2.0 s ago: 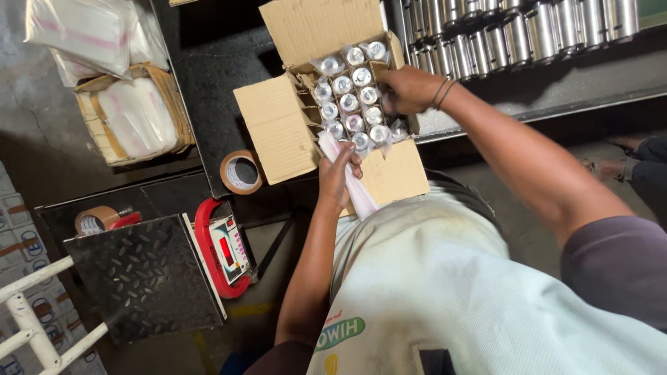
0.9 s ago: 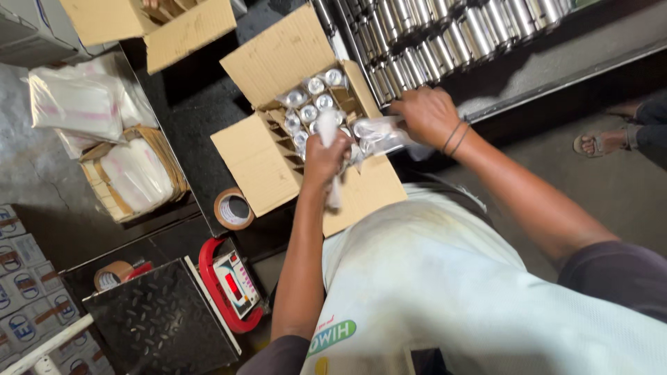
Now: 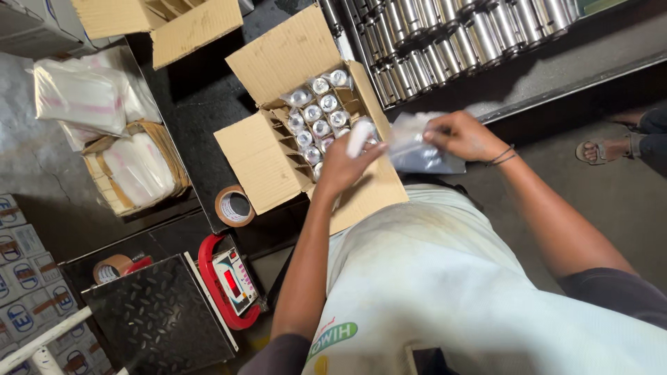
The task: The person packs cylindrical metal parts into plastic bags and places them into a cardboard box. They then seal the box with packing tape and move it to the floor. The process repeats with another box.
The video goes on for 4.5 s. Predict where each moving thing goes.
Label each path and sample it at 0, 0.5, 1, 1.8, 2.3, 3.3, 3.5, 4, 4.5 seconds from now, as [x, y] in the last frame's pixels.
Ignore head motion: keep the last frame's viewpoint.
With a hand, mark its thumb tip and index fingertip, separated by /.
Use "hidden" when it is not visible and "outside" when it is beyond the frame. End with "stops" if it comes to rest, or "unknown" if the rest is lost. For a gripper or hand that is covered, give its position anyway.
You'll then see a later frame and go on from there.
folded bundle of plastic bags: [357, 141] [327, 140] [387, 153] [323, 174] [362, 158] [349, 144] [341, 163] [340, 182] [339, 181]
clear plastic bag: [422, 144] [350, 134] [353, 143] hidden hidden hidden hidden hidden hidden
steel cylinder: hidden hidden [369, 137] [357, 111] hidden hidden hidden hidden hidden
clear plastic bag: hidden hidden hidden hidden hidden [355, 133] [363, 154] [343, 85] [350, 95]
steel cylinder: hidden hidden hidden hidden hidden [367, 135] [373, 160] [343, 87] [350, 95]
left hand: [375, 149]/[367, 145] [346, 140]/[342, 144] [371, 157]/[374, 147] [322, 154]/[323, 142] [346, 135]/[347, 124] [358, 142]/[349, 126] [342, 134]/[346, 132] [340, 165]/[347, 156] [336, 161]/[345, 157]
right hand: [424, 138]/[425, 139] [461, 73]/[482, 45] [386, 144]/[382, 136] [335, 135]/[331, 121] [377, 115]/[380, 118] [388, 143]/[390, 132] [376, 140]/[369, 130] [335, 77]/[344, 60] [348, 106]/[341, 93]

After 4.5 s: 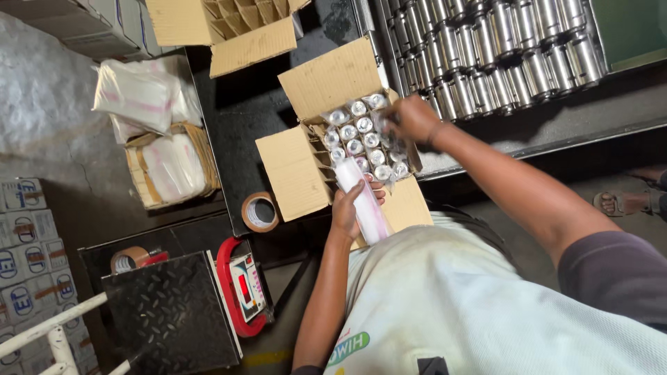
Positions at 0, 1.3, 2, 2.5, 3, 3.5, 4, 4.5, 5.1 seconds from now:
folded bundle of plastic bags: [363, 200] [344, 170] [389, 187] [337, 209] [309, 234] [319, 233] [313, 232] [334, 206] [339, 181]
clear plastic bag: hidden [368, 171] [395, 202] [363, 177] hidden hidden hidden hidden hidden
steel cylinder: hidden hidden [405, 190] [366, 176] hidden hidden hidden hidden hidden
left hand: [363, 181]/[371, 179] [359, 169]/[352, 176] [390, 192]/[388, 186] [341, 187]/[348, 188] [300, 210]/[305, 217] [313, 219]/[320, 208] [313, 215]/[318, 208] [336, 178]/[340, 175] [353, 177]/[348, 184]
right hand: [379, 131]/[374, 118] [444, 125]/[467, 111] [395, 192]/[383, 172] [372, 177]/[364, 177] [320, 204]/[322, 199] [326, 206]/[311, 184] [328, 204]/[318, 185] [364, 172]/[371, 173] [453, 117]/[474, 114]

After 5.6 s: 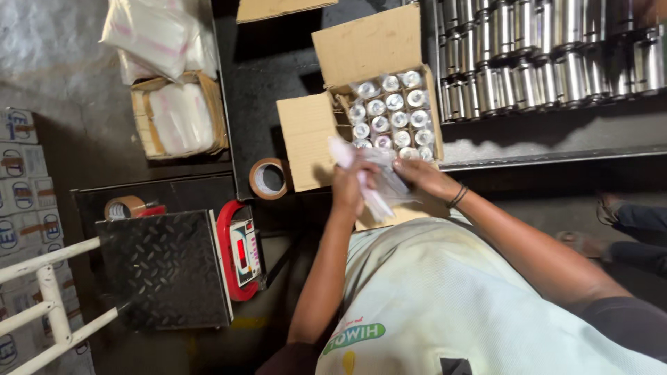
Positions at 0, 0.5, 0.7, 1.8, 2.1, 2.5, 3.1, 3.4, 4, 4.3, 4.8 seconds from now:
folded bundle of plastic bags: [361, 177] [338, 213] [328, 202] [372, 149] [386, 146] [358, 176] [339, 197] [369, 180] [388, 159] [359, 150] [391, 165]
clear plastic bag: hidden hidden hidden [401, 149] [415, 146] [383, 169] [345, 135] hidden hidden hidden hidden
steel cylinder: hidden hidden hidden [520, 93] [477, 120] [391, 175] [345, 135] hidden hidden hidden hidden
clear plastic bag: hidden hidden hidden hidden hidden hidden hidden hidden [406, 172] [384, 155] [383, 157]
steel cylinder: hidden hidden hidden hidden hidden hidden hidden hidden hidden [534, 92] [400, 157]
left hand: [367, 162]/[376, 163] [336, 191]/[340, 188] [336, 180]/[334, 169] [388, 150]/[382, 146] [402, 143]/[392, 142] [350, 144]/[354, 145] [344, 177]/[345, 168] [361, 156]/[363, 142] [400, 158]/[393, 146] [375, 149]/[368, 153] [388, 161]/[392, 156]
right hand: [396, 165]/[391, 155] [348, 157]/[341, 143] [332, 165]/[333, 151] [489, 136]/[509, 108] [492, 122]/[485, 132] [391, 154]/[378, 157] [331, 165]/[333, 144] [384, 144]/[387, 143] [416, 171]/[417, 139] [493, 114]/[517, 111] [408, 151]/[406, 129]

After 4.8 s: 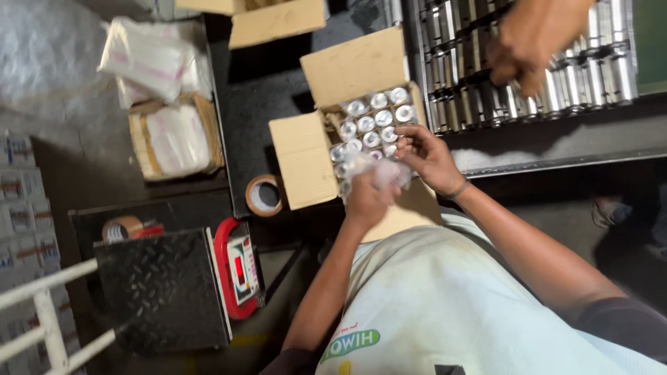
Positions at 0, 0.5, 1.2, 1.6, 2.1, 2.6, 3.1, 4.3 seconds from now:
folded bundle of plastic bags: [381, 177] [335, 221] [349, 208] [356, 188] [356, 167] [368, 162] [322, 175] [334, 204]
clear plastic bag: hidden hidden hidden [381, 216] [392, 119] [391, 139] [339, 149] [343, 138]
steel cylinder: hidden hidden hidden hidden hidden hidden [468, 179] [353, 140]
left hand: [379, 173]/[382, 168] [325, 194]/[331, 196] [329, 189]/[326, 176] [367, 174]/[364, 165] [375, 162]/[374, 160] [383, 153]/[377, 161] [335, 168]/[331, 168] [320, 171]/[330, 177]
right hand: [397, 162]/[394, 142] [330, 139]/[330, 131] [352, 174]/[355, 178] [392, 191]/[379, 145] [397, 140]/[401, 140] [410, 146]/[435, 122] [459, 179]/[474, 172] [350, 145]/[353, 119]

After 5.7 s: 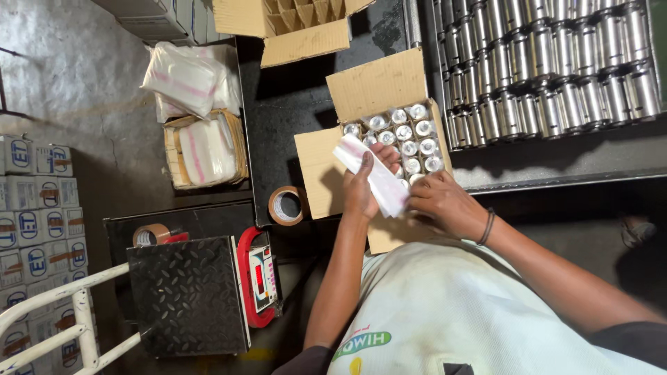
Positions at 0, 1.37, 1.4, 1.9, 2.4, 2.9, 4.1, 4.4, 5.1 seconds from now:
folded bundle of plastic bags: [371, 175] [379, 170] [381, 170] [386, 189] [369, 210] [380, 218] [328, 265] [337, 238] [378, 217]
clear plastic bag: [390, 194] [395, 166] [395, 166] [360, 180] [391, 206] [391, 179] [383, 127] [383, 129] hidden
steel cylinder: hidden [466, 134] [455, 145] [414, 192] [396, 206] [394, 177] [383, 127] [383, 129] hidden
left hand: [367, 154]/[379, 145] [389, 172]/[383, 167] [391, 171]/[384, 166] [398, 190]/[398, 194] [384, 190]/[392, 198] [389, 193]/[391, 209] [331, 240]/[339, 250] [348, 227]/[347, 230] [384, 229]/[376, 217]
right hand: [414, 218]/[414, 208] [472, 147]/[471, 157] [466, 151]/[458, 165] [414, 194]/[412, 175] [407, 179]/[396, 187] [399, 168]/[394, 162] [380, 134]/[377, 133] [382, 130]/[382, 112] [394, 163]/[395, 130]

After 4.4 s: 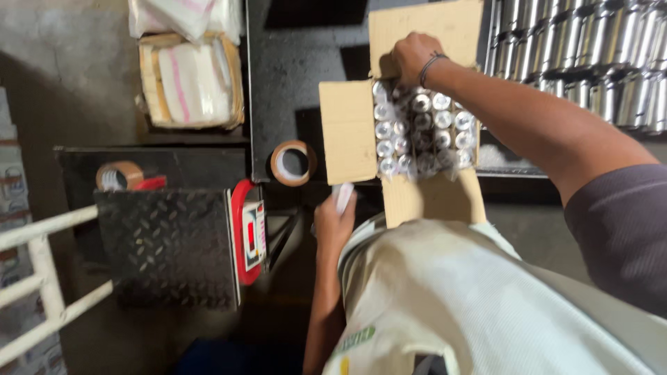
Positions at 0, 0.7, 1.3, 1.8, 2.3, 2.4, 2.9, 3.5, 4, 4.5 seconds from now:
cardboard box with dividers: [425, 125] [425, 125] [401, 151] [388, 166] [389, 166] [398, 161] [395, 164] [390, 164] [397, 163] [397, 161]
brown packing tape roll: [293, 162] [293, 162] [293, 162] [293, 162] [293, 162] [291, 166] [415, 151] [409, 161] [413, 154] [413, 153]
folded bundle of plastic bags: [340, 202] [381, 183] [341, 167] [364, 172] [368, 192] [358, 193] [377, 191] stops
left hand: [355, 192]/[350, 195] [386, 197]/[378, 184] [356, 170]/[330, 166] [363, 164]/[375, 148] [384, 184]/[382, 163] [388, 186]/[386, 161] [398, 178]/[384, 163] [399, 180]/[390, 160] [398, 186]/[401, 162] [398, 184]/[402, 158]
right hand: [401, 89]/[406, 68] [410, 129]/[419, 92] [434, 177]/[449, 160] [392, 207]/[399, 181] [388, 165]/[389, 148] [328, 168]/[316, 152] [433, 165]/[426, 146] [412, 146]/[411, 139] [413, 184]/[409, 170] [410, 182]/[413, 167]

